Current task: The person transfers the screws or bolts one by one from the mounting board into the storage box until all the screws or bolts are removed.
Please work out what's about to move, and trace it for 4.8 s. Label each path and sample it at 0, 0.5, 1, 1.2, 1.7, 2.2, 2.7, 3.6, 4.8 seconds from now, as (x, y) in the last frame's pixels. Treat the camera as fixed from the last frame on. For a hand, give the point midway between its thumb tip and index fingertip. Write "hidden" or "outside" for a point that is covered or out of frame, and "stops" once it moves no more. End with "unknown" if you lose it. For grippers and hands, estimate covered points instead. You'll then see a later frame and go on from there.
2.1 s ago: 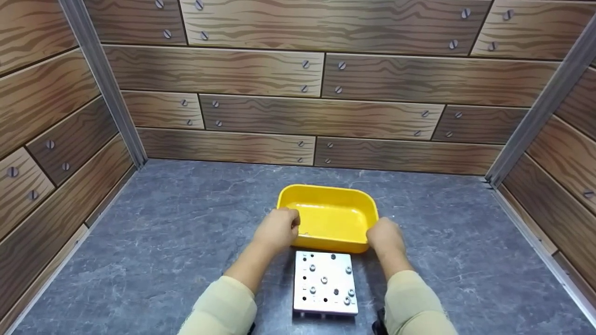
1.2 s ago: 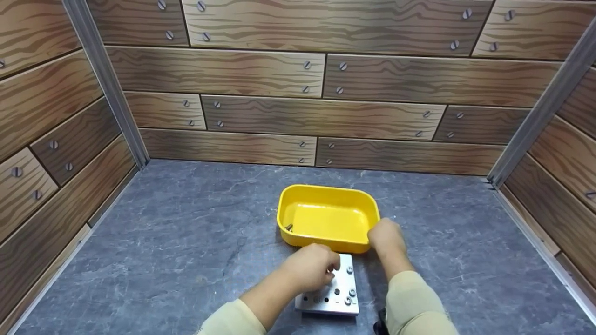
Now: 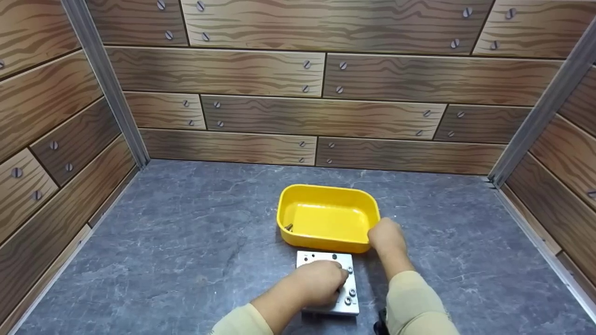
black screw: hidden hidden hidden hidden (333, 265) (319, 238) (302, 226) hidden hidden
left hand: (343, 292) (343, 291) (346, 290) (345, 289) (341, 266) (325, 240) (309, 227) (309, 233) (331, 249)

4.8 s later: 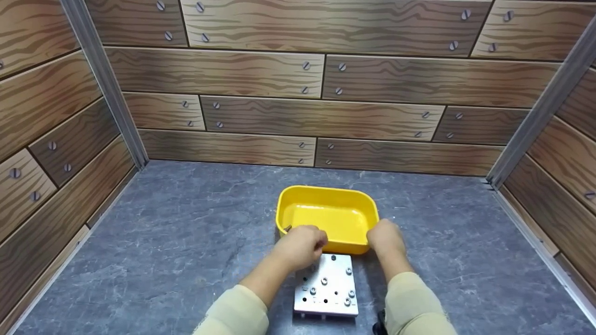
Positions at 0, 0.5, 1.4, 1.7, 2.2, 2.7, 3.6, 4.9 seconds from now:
black screw: (333, 258) (334, 258) hidden hidden hidden hidden (329, 241) hidden
left hand: (330, 250) (341, 265) (339, 259) (340, 259) (343, 262) (348, 261) (335, 245) (307, 234)

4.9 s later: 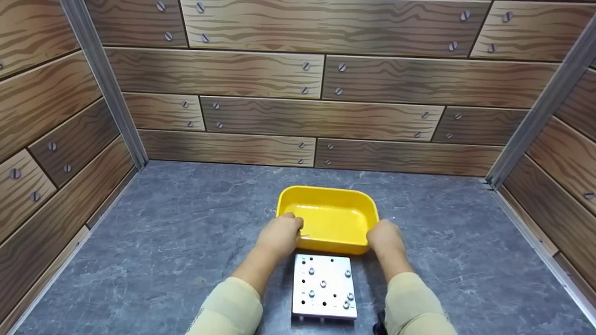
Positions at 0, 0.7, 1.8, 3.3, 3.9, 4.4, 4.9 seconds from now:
silver bolt: (323, 284) (323, 284) (322, 281) hidden (318, 247) (306, 233) (306, 233)
left hand: (307, 234) (315, 236) (329, 284) (333, 281) (324, 249) (315, 235) (312, 235)

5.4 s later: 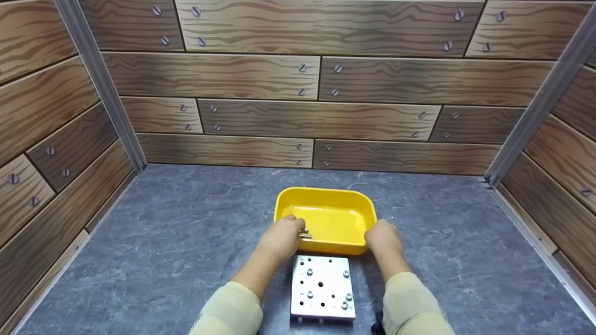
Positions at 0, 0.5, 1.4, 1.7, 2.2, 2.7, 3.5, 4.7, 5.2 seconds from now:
silver bolt: (345, 304) (345, 304) (345, 304) (345, 304) hidden hidden hidden (329, 249) (297, 223)
left hand: (309, 236) (324, 242) (349, 298) (349, 305) (350, 305) (352, 307) (355, 306) (334, 252) (306, 225)

